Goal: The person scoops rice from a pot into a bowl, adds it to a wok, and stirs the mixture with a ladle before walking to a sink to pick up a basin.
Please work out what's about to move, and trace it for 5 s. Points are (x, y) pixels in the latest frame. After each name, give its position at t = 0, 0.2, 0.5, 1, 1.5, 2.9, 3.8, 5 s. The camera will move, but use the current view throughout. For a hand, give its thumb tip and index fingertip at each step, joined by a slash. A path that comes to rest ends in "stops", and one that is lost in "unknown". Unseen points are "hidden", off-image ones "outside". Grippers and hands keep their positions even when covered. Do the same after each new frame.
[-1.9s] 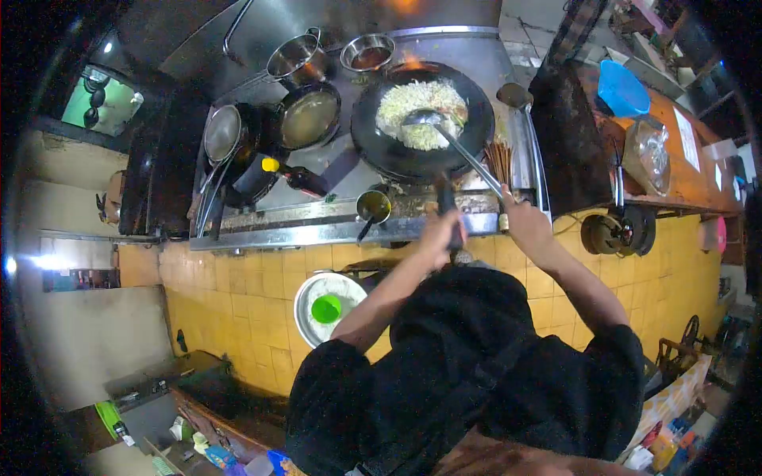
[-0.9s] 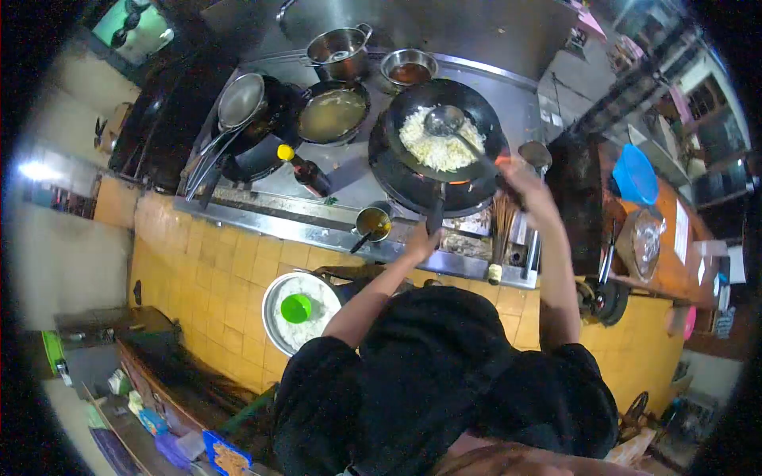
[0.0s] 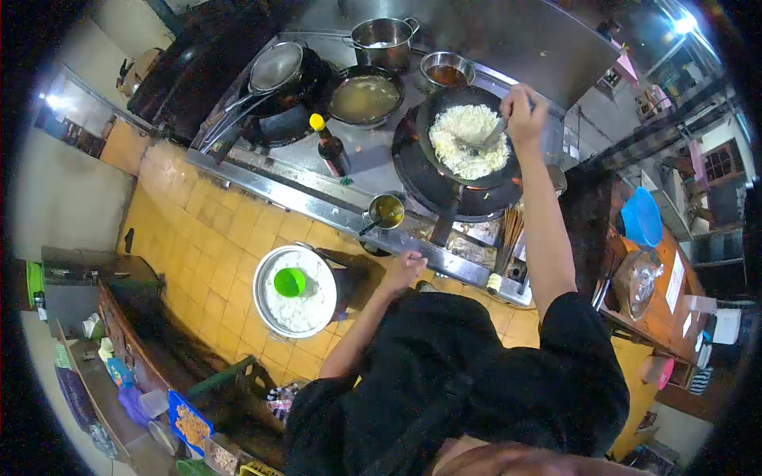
black wok: (470, 137) (470, 137) (470, 137) (470, 137) (470, 137) (477, 156) (484, 168) (501, 176)
long metal ladle: (497, 131) (496, 137) (496, 133) (485, 124) (499, 140) (499, 188) (502, 219) (501, 236)
left hand: (424, 260)/(418, 254) (428, 267)/(424, 260) (422, 267)/(415, 269) (414, 265)/(413, 264) (420, 262)/(418, 263) (501, 219)/(499, 226) (483, 245)/(481, 253) (478, 263)/(471, 266)
right hand: (527, 96)/(517, 112) (518, 105)/(511, 117) (526, 116)/(520, 126) (551, 94)/(540, 108) (523, 106)/(518, 118) (544, 257)/(541, 231) (531, 281)/(532, 260) (506, 298)/(512, 275)

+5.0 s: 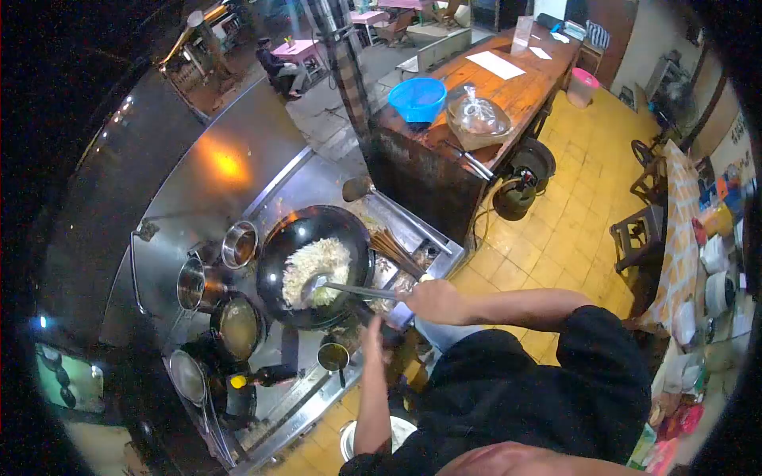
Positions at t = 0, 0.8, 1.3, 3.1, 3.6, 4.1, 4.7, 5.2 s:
black wok: (316, 267) (302, 264) (298, 284) hidden hidden hidden hidden hidden
long metal ladle: (360, 290) (351, 273) (324, 248) hidden hidden hidden hidden hidden
left hand: (383, 312)/(384, 318) (373, 297)/(379, 298) (362, 300)/(362, 306) outside outside outside unknown
right hand: (418, 300)/(399, 288) (416, 266)/(398, 258) (387, 259)/(370, 244) outside outside outside outside outside

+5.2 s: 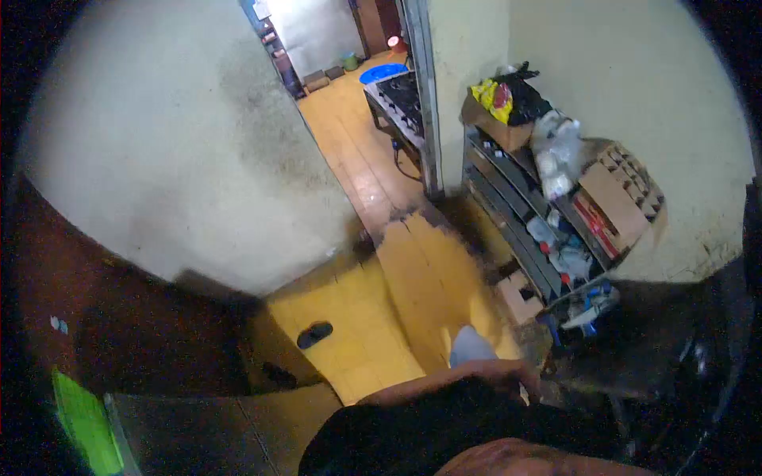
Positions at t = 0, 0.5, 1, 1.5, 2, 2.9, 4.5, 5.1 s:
left hand: (514, 402)/(529, 400) (450, 155)/(458, 155) (378, 52)/(386, 53) (310, 96)/(306, 101) (306, 113)/(307, 115) (335, 56)/(336, 58) (462, 37)/(464, 38) (501, 49)/(503, 50)
right hand: (511, 390)/(509, 391) (472, 205)/(471, 208) (425, 141)/(426, 145) (368, 92)/(370, 94) (357, 80)/(358, 82) (383, 44)/(384, 46) (447, 46)/(446, 46) (485, 55)/(484, 55)

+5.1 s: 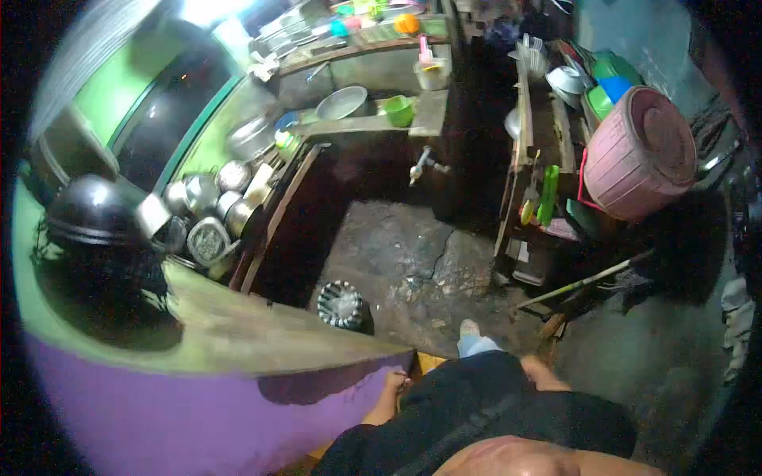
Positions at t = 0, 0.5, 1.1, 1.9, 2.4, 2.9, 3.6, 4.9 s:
left hand: (408, 374)/(408, 368) (406, 308)/(407, 305) (379, 210)/(379, 211) (381, 249)/(384, 249) (335, 230)/(336, 228) (336, 241)/(338, 240) (308, 161)/(308, 163) (320, 181)/(322, 182)
right hand: (518, 359)/(517, 363) (473, 222)/(470, 217) (518, 92)/(519, 91) (428, 102)/(427, 102) (379, 85)/(380, 84) (362, 36)/(363, 34) outside (339, 1)/outside

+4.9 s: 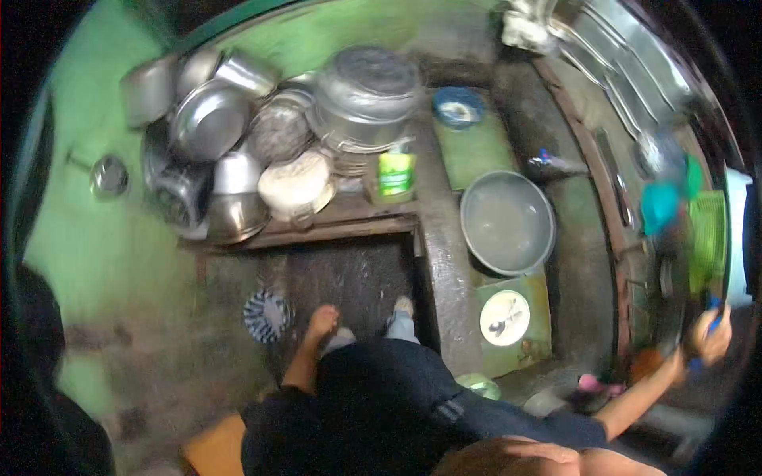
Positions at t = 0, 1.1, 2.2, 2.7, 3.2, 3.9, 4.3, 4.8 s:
light blue plastic basin: (738, 232) outside outside outside outside outside outside outside
left hand: (337, 310)/(337, 311) (287, 466)/(290, 465) (319, 453)/(318, 450) (298, 449)/(300, 443) outside outside outside outside
right hand: (724, 299)/(729, 296) (212, 475)/(210, 473) outside outside outside outside outside outside

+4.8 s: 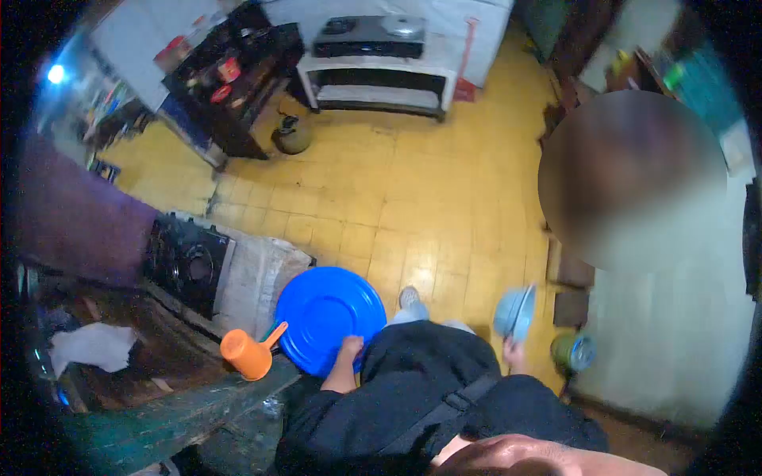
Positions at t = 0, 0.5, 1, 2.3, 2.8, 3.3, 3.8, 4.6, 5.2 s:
light blue plastic basin: (516, 313) (474, 185) (298, 84) (146, 141) (173, 115) (138, 113) (145, 110) (115, 120) (108, 123)
left hand: (364, 334)/(364, 340) (288, 215)/(288, 215) (308, 235)/(312, 238) (152, 195)/(153, 194) (117, 167)/(117, 167) (83, 118)/(85, 118) (82, 112)/(83, 111) (84, 112)/(85, 111) (88, 124)/(88, 124)
right hand: (509, 340)/(510, 341) (463, 196)/(467, 194) (315, 90)/(314, 93) (154, 133)/(155, 136) (170, 120)/(173, 119) (141, 109)/(143, 109) (146, 110)/(146, 112) (117, 118)/(117, 119) (110, 121)/(110, 121)

